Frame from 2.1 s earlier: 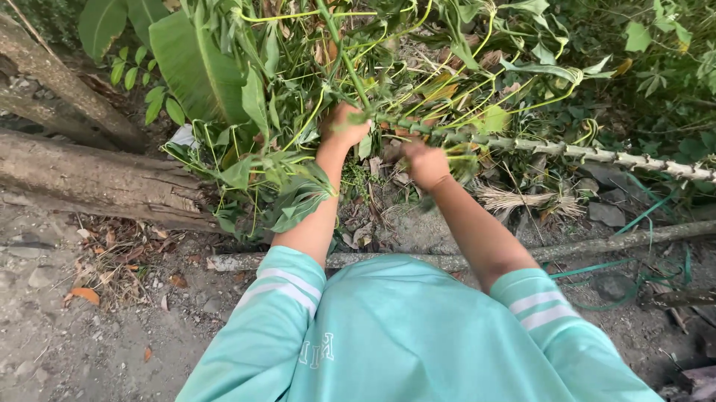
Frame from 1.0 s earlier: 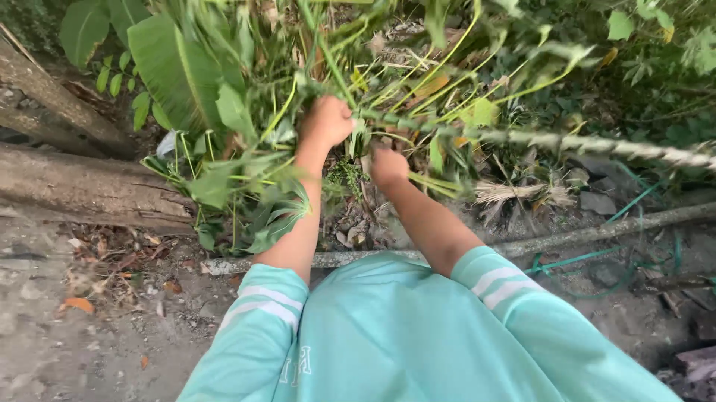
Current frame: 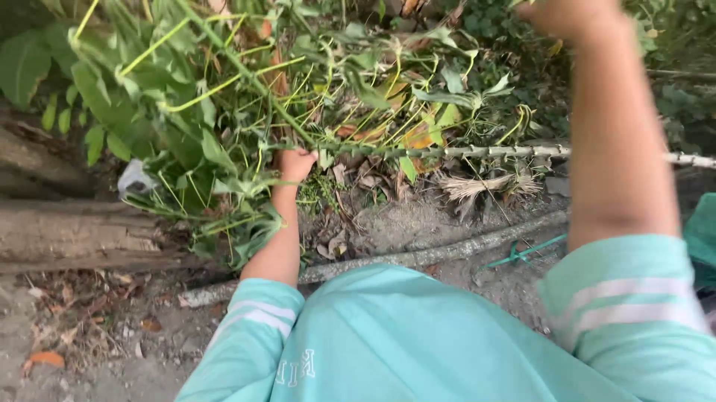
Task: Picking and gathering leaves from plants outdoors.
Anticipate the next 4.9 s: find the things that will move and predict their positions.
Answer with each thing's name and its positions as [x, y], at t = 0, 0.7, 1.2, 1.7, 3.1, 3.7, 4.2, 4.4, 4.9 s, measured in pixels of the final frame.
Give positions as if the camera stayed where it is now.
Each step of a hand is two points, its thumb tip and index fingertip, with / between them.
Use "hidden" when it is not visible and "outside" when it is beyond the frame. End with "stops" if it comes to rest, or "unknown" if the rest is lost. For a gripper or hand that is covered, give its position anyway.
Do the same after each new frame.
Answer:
green leafy cassava branch: [224, 50] [227, 60] [234, 66] [229, 71] [236, 73] [223, 78] [211, 83] [211, 90] [211, 81]

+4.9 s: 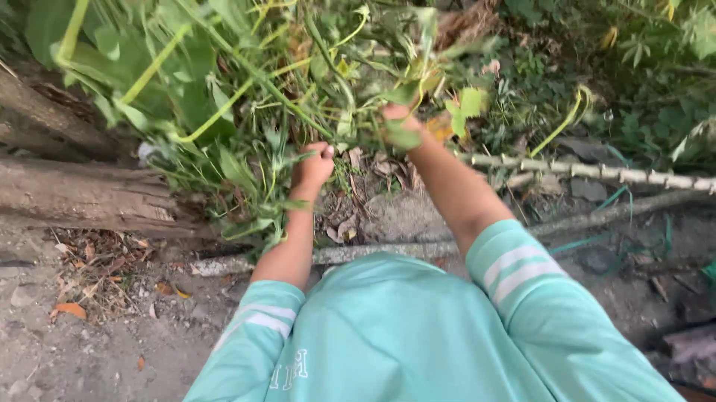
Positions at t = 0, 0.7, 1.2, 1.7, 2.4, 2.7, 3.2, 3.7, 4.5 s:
long knobbly cassava stalk: [498, 162] [501, 160] [532, 165] [492, 152] [506, 160] [508, 164] [510, 162] stops
green leafy cassava branch: [235, 58] [237, 64] [233, 82] [244, 54] [262, 58] [268, 54] [272, 56] [279, 54] [282, 57]
left hand: [331, 148]/[328, 148] [327, 137]/[321, 147] [320, 142]/[316, 151] [330, 130]/[323, 140] [349, 138]/[331, 141] stops
right hand: [395, 130]/[385, 124] [498, 142]/[521, 154] [482, 147]/[494, 150] [377, 131]/[380, 111] [374, 134]/[376, 122] [372, 138]/[362, 115] [379, 146]/[383, 135] [399, 123]/[401, 114] [378, 146]/[375, 140]

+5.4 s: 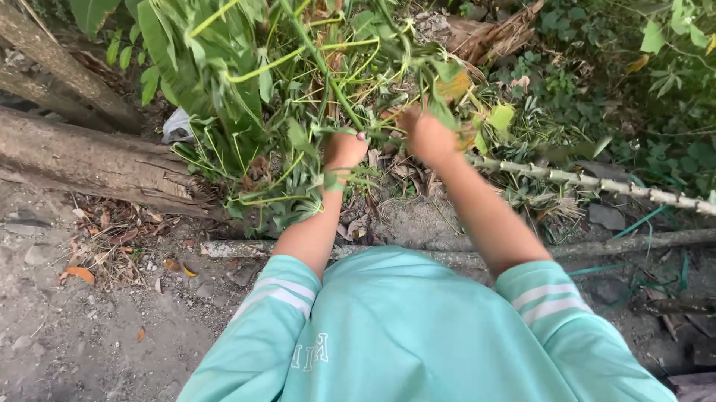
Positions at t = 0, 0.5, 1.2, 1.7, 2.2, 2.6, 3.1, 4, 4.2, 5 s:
long knobbly cassava stalk: [520, 169] [522, 155] [526, 172] [529, 171] [527, 171] [528, 176] [531, 177] [522, 196] [525, 197] [543, 179]
green leafy cassava branch: [311, 47] [331, 38] [328, 48] [324, 53] [318, 57] [323, 53] [324, 50] outside outside [539, 50]
left hand: [361, 134]/[358, 142] [374, 118]/[371, 115] [371, 127]/[371, 133] [366, 137]/[364, 144] [362, 144]/[362, 142] [366, 146]/[364, 148] [370, 147]/[370, 149] [369, 151]/[371, 156] [369, 161]/[369, 168] [370, 150]/[367, 145]
right hand: [408, 119]/[417, 107] [383, 161]/[403, 138] [382, 121]/[394, 129] [375, 137]/[378, 117] [369, 140]/[385, 139] [380, 135]/[382, 131] [389, 114]/[390, 96] [361, 88]/[358, 109] [422, 94]/[416, 103] [502, 121]/[505, 141]

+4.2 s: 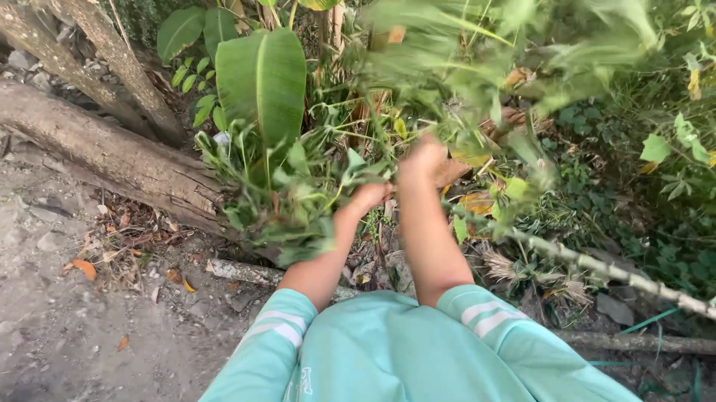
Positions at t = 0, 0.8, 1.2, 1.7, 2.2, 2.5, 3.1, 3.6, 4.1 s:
long knobbly cassava stalk: [535, 242] [552, 227] [589, 293] stops
green leafy cassava branch: [470, 50] [561, 109] [530, 119] [511, 132] [456, 141] [458, 132] [497, 139] [510, 141] [528, 147]
left hand: [387, 188]/[386, 195] [389, 178]/[387, 173] [431, 198]/[421, 184] [512, 190]/[514, 187] [499, 193]/[493, 196] [496, 196]/[492, 196] [521, 194]/[518, 193] [537, 186]/[535, 188] [550, 192]/[548, 195]
right hand: [446, 133]/[439, 140] [520, 167]/[522, 186] [504, 187]/[499, 204] [504, 212]/[510, 223] [510, 214]/[532, 198] [499, 217]/[506, 213] [527, 217]/[538, 223] [655, 198]/[667, 179] [597, 232]/[612, 243]

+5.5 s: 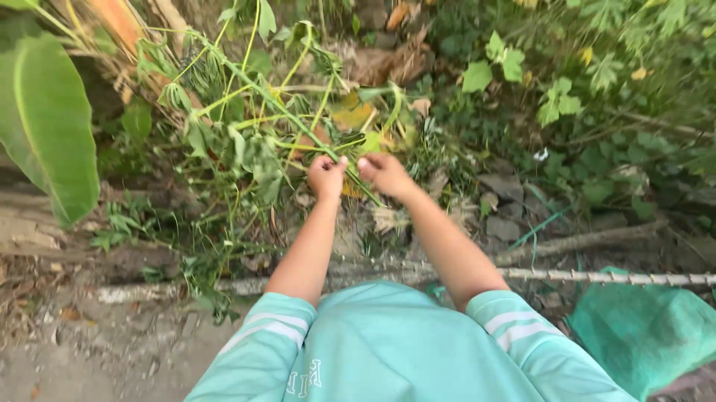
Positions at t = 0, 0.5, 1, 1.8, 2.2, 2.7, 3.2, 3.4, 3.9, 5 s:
green leafy cassava branch: [280, 109] [275, 94] [265, 101] [278, 102] [305, 91] [326, 117] [314, 119] [310, 126] [326, 128] [323, 114]
left hand: [343, 157]/[333, 168] [351, 129]/[351, 133] [356, 133]/[358, 144] [331, 132]/[338, 142] [350, 146]/[347, 141] [320, 126]/[327, 123] [327, 114]/[336, 116] [333, 123]/[339, 125] [314, 125]/[329, 125] [364, 131]/[368, 128]
right hand: [361, 163]/[363, 158] [361, 136]/[365, 137] [376, 138]/[374, 145] [394, 113]/[404, 116] [368, 129]/[367, 131] [401, 111]/[401, 108] [405, 117]/[404, 125] [405, 126]/[407, 136] [426, 140]/[430, 141] [400, 134]/[397, 136]

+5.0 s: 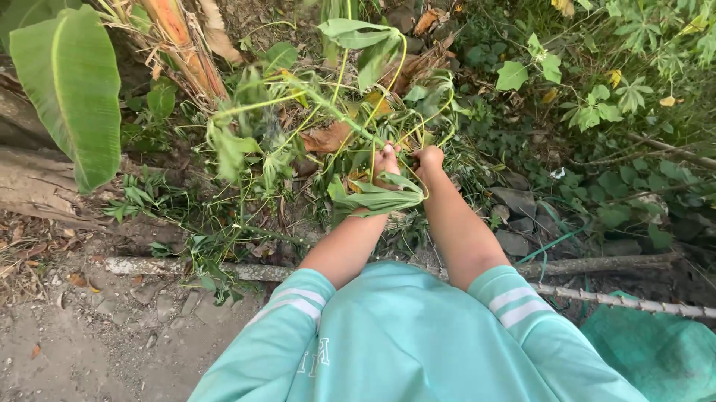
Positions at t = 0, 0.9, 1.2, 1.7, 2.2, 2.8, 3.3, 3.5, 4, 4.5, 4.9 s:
green leafy cassava branch: [347, 121] [330, 121] [311, 127] [334, 105] [339, 122] [339, 113] [333, 127] [333, 129] [304, 112] [315, 108] [329, 104]
left hand: [386, 142]/[390, 140] [353, 120]/[356, 126] [346, 129]/[353, 134] [370, 123]/[374, 123] [384, 123]/[395, 132] [366, 118]/[375, 123] [366, 131]/[369, 138] [361, 130]/[357, 136] [338, 110]/[345, 120] [364, 118]/[359, 118] [357, 112]/[352, 115]
right hand: [420, 148]/[417, 150] [397, 139]/[399, 136] [437, 131]/[435, 133] [396, 129]/[391, 136] [408, 125]/[414, 127] [399, 132]/[395, 129] [394, 143]/[401, 139] [411, 131]/[415, 131] [416, 141]/[424, 124] [423, 144]/[421, 151] [412, 139]/[429, 114]

